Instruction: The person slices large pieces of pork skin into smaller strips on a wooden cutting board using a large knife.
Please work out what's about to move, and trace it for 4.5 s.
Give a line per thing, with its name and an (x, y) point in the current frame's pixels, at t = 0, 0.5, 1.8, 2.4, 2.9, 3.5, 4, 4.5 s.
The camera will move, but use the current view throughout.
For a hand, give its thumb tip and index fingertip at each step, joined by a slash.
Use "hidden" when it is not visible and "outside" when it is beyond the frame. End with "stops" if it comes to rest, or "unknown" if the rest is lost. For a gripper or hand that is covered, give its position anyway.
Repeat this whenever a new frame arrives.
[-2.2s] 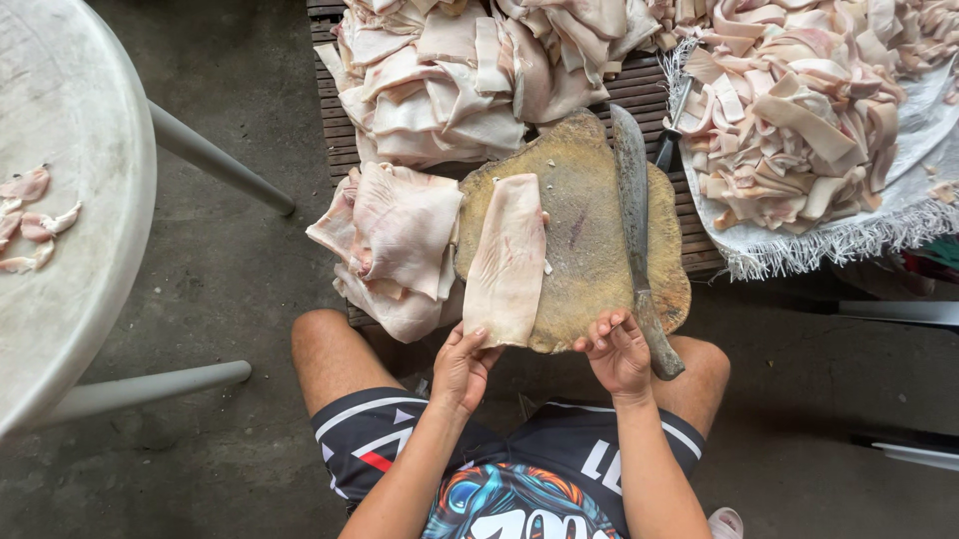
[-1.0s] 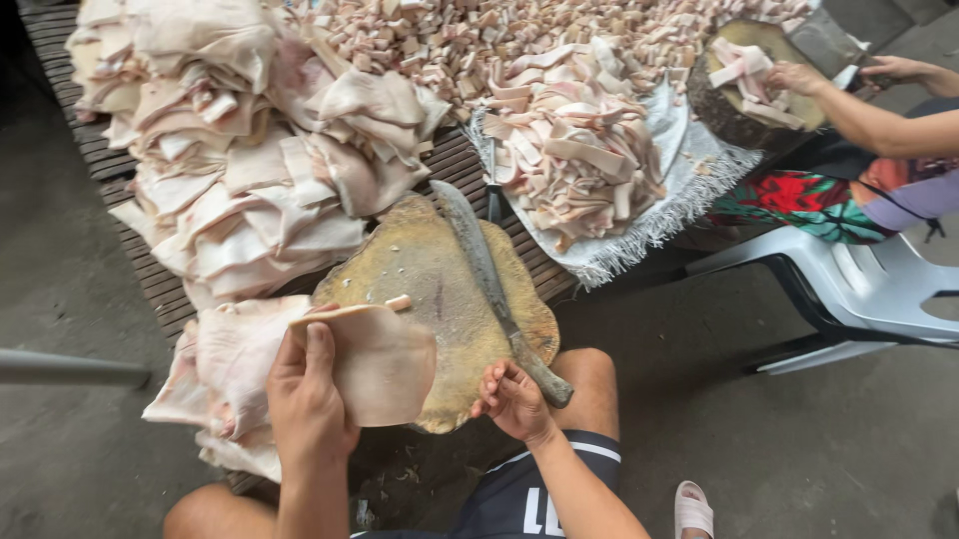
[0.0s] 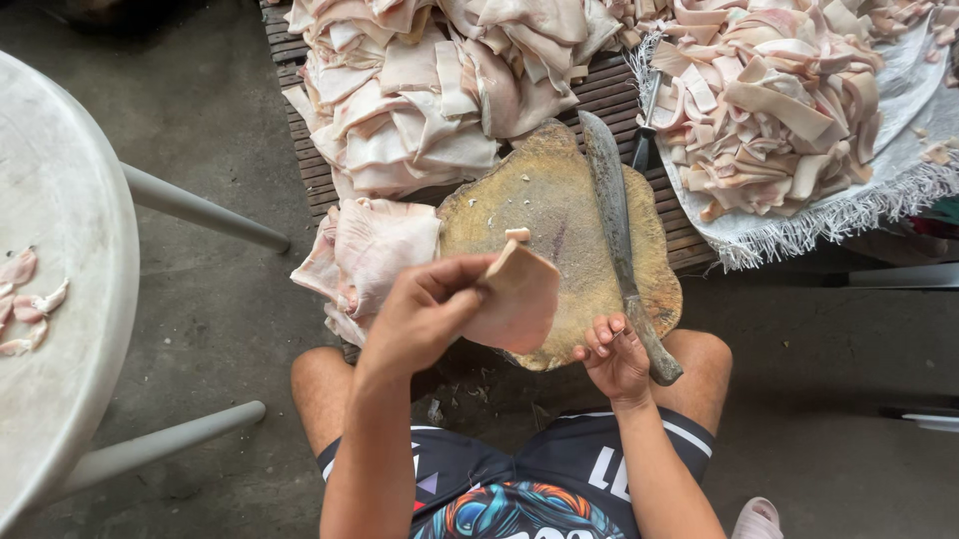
large machete-like knife: (620, 247) (620, 247) (620, 247) (620, 247) (620, 247) (620, 247) (657, 270) (637, 279)
long rectangular pork skin piece: (514, 296) (475, 277) (502, 267) (480, 284) (494, 284) (607, 279) (556, 290) (546, 310)
left hand: (477, 297)/(497, 266) (480, 320)/(440, 287) (523, 341)/(529, 332) (475, 357)/(479, 335) (468, 308)/(453, 308) (551, 303)/(591, 282) (485, 313)/(472, 278) (489, 337)/(495, 339)
right hand: (622, 335)/(617, 328) (616, 337)/(612, 331) (160, 374)/(148, 367) (506, 333)/(500, 292) (573, 261)/(556, 228) (673, 305)/(709, 259) (659, 382)/(675, 340) (639, 406)/(662, 354)

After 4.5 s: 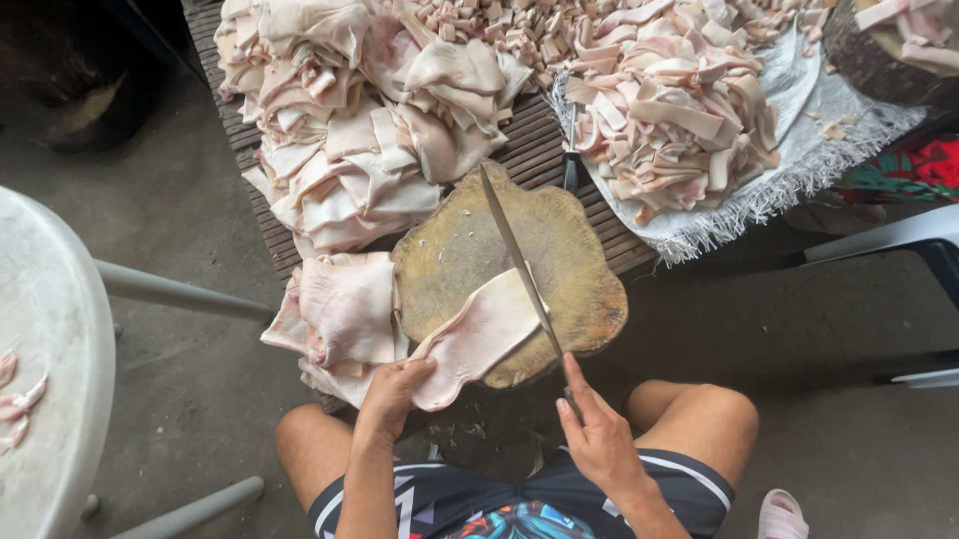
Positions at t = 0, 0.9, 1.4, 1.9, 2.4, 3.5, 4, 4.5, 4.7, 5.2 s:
large machete-like knife: (532, 292) (547, 306) (530, 308) (530, 308) (530, 296) (541, 298) (516, 329) (501, 328) (521, 281) (506, 297)
long rectangular pork skin piece: (479, 332) (478, 331) (490, 324) (491, 316) (493, 314) (509, 305) (506, 304) (514, 305) (508, 302) (509, 279)
left hand: (429, 366)/(437, 367) (428, 355)/(428, 338) (448, 341)/(448, 324) (446, 338)/(445, 321) (449, 335)/(449, 319) (447, 317)/(459, 311) (443, 317)/(433, 317) (468, 334)/(464, 326) stops
right hand: (562, 407)/(572, 355) (574, 398)/(574, 358) (552, 393)/(551, 349) (563, 401)/(563, 356) (564, 415)/(563, 389) (565, 393)/(570, 348) (550, 417)/(555, 374) (529, 417)/(528, 372) (570, 448)/(586, 402) (538, 397)/(536, 354)

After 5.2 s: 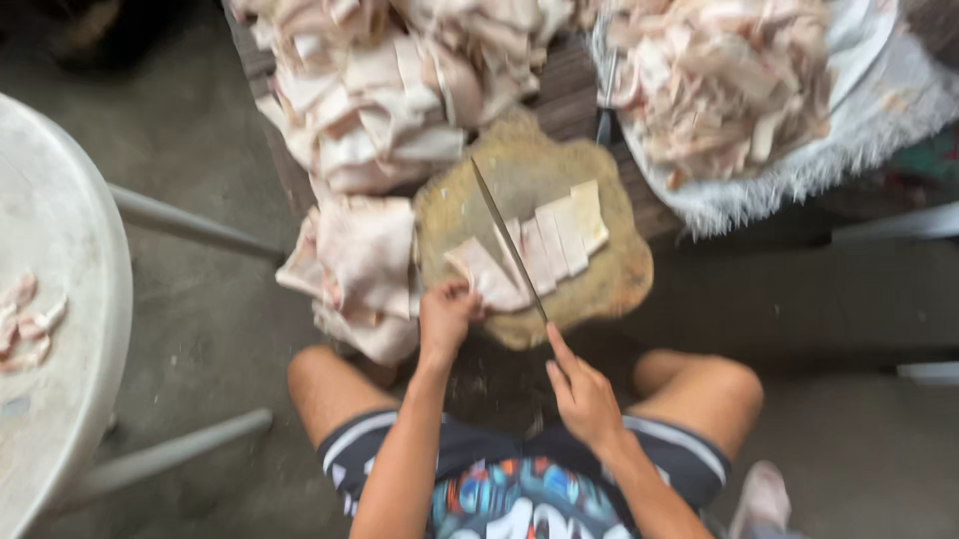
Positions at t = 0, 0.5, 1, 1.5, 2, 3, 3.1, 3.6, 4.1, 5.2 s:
large machete-like knife: (523, 273) (490, 300) (582, 273) (682, 268) (686, 274) (566, 294) (576, 293) (599, 299) (595, 306) (535, 282)
long rectangular pork skin piece: (527, 255) (527, 265) (553, 266) (575, 254) (524, 258) hidden hidden hidden hidden hidden
wide tapered pork skin piece: (367, 252) (367, 252) (367, 252) (367, 252) (367, 252) (360, 263) (361, 274) (518, 300) (509, 269) (493, 311)
left hand: (480, 311)/(478, 302) (433, 314)/(441, 311) (547, 254)/(499, 241) (590, 256)/(558, 224) (544, 260)/(533, 227) (366, 284)/(354, 269) (381, 273)/(375, 251) (446, 309)/(455, 311) (450, 259)/(451, 267) (458, 306)/(454, 293)
right hand: (549, 375)/(550, 332) (534, 396)/(527, 352) (595, 386)/(610, 343) (642, 376)/(680, 343) (653, 387)/(692, 353) (587, 388)/(597, 344) (593, 385)/(605, 339) (616, 370)/(626, 330) (610, 367)/(621, 327) (566, 391)/(572, 348)

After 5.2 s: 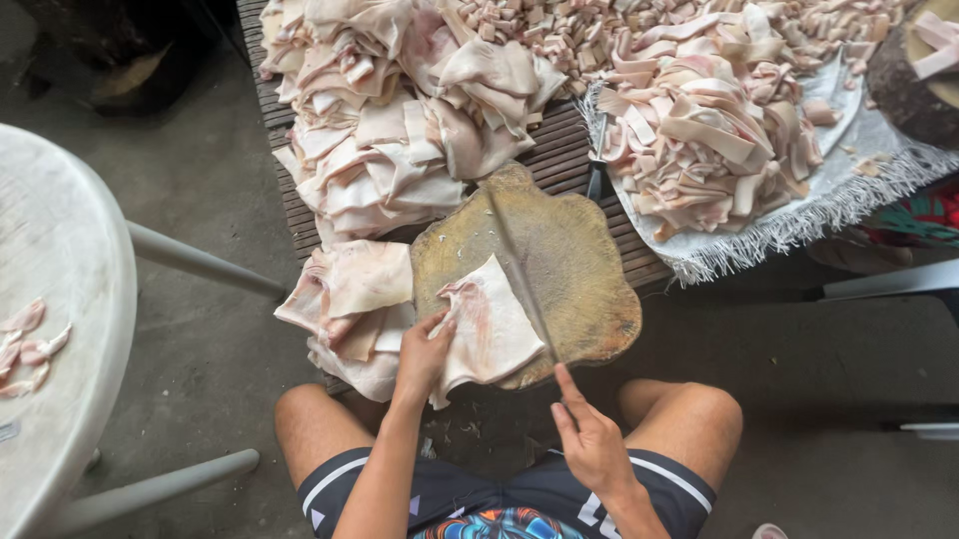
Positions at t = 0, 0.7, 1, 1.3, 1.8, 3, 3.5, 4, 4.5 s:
large machete-like knife: (529, 299) (630, 214) (511, 276) (551, 287) (515, 309) (519, 325) (502, 330) (494, 311) (602, 247)
wide tapered pork skin piece: (487, 325) (492, 309) (481, 305) (482, 319) (480, 326) (476, 324) (478, 327) (485, 319) (490, 303)
right hand: (557, 408)/(563, 365) (569, 391)/(573, 360) (545, 384)/(544, 345) (565, 406)/(579, 356) (550, 412)/(552, 368) (534, 408)/(542, 364) (532, 405)/(531, 363) (526, 418)/(529, 373) (571, 440)/(574, 411)

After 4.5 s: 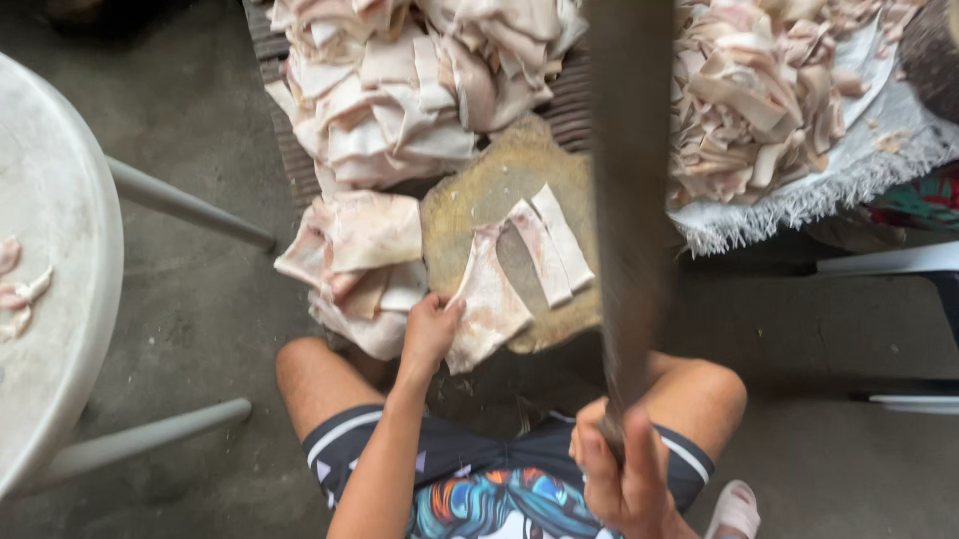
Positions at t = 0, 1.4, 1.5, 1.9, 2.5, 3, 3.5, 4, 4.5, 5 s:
large machete-like knife: (632, 240) (556, 313) (553, 303) (549, 305) (535, 287) (560, 277) (530, 283) (512, 311) (678, 281) (626, 304)
wide tapered pork skin piece: (502, 287) (514, 283) (513, 280) (537, 297) (537, 268) (554, 262) (545, 253) (568, 260) (574, 250) (556, 253)
left hand: (462, 304)/(460, 308) (484, 297)/(481, 283) (487, 297)/(483, 279) (486, 309)/(484, 304) (483, 305)/(482, 306) (482, 301)/(481, 303) (474, 305)/(475, 314) (454, 297)/(457, 299) (622, 241)/(548, 215) (530, 275)/(520, 233)
right hand: (586, 432)/(591, 404) (572, 387)/(583, 344) (570, 388)/(581, 345) (574, 396)/(587, 349) (560, 393)/(562, 356) (582, 405)/(595, 355) (554, 398)/(557, 354) (538, 405)/(544, 366) (642, 384)/(682, 347) (623, 366)/(643, 327)

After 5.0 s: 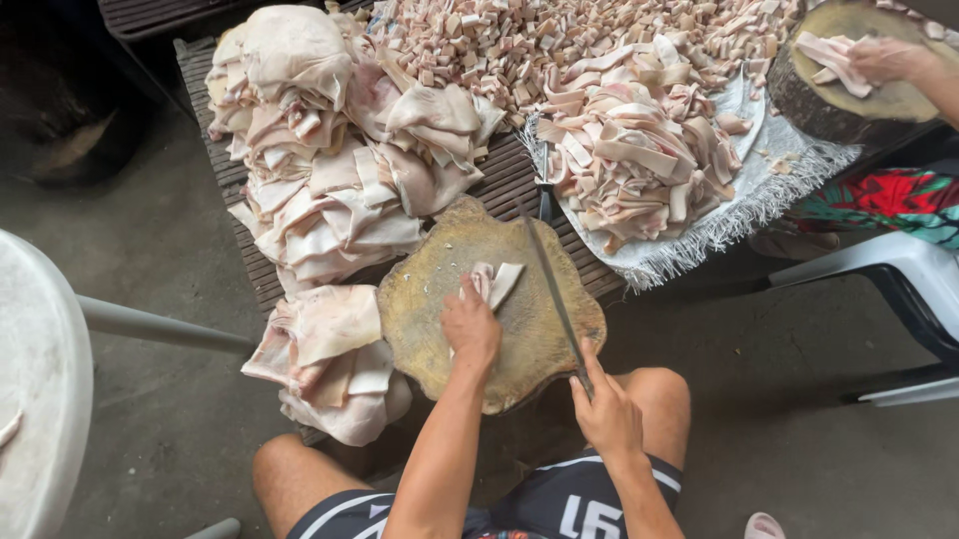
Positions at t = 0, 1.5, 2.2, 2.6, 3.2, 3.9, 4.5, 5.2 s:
large machete-like knife: (565, 322) (491, 314) (505, 316) (524, 345) (526, 337) (538, 345) (530, 344) (487, 336)
wide tapered pork skin piece: (489, 287) (453, 260) hidden hidden hidden hidden hidden hidden
broad folded pork skin piece: (336, 322) (336, 322) (302, 324) (297, 310) (453, 333) (420, 326) (410, 340) (430, 349)
left hand: (477, 310)/(461, 273) (482, 287)/(475, 259) (314, 338)/(277, 351) (332, 280)/(331, 278) (426, 409)/(438, 396) (403, 335)/(400, 313) (450, 394)/(460, 378) (398, 356)/(393, 349)
right hand: (573, 381)/(585, 341) (518, 395)/(520, 375) (513, 400)/(524, 372) (549, 399)/(532, 404) (548, 407)/(527, 406) (545, 416)/(536, 411) (542, 414)/(527, 410) (510, 427)/(519, 384)

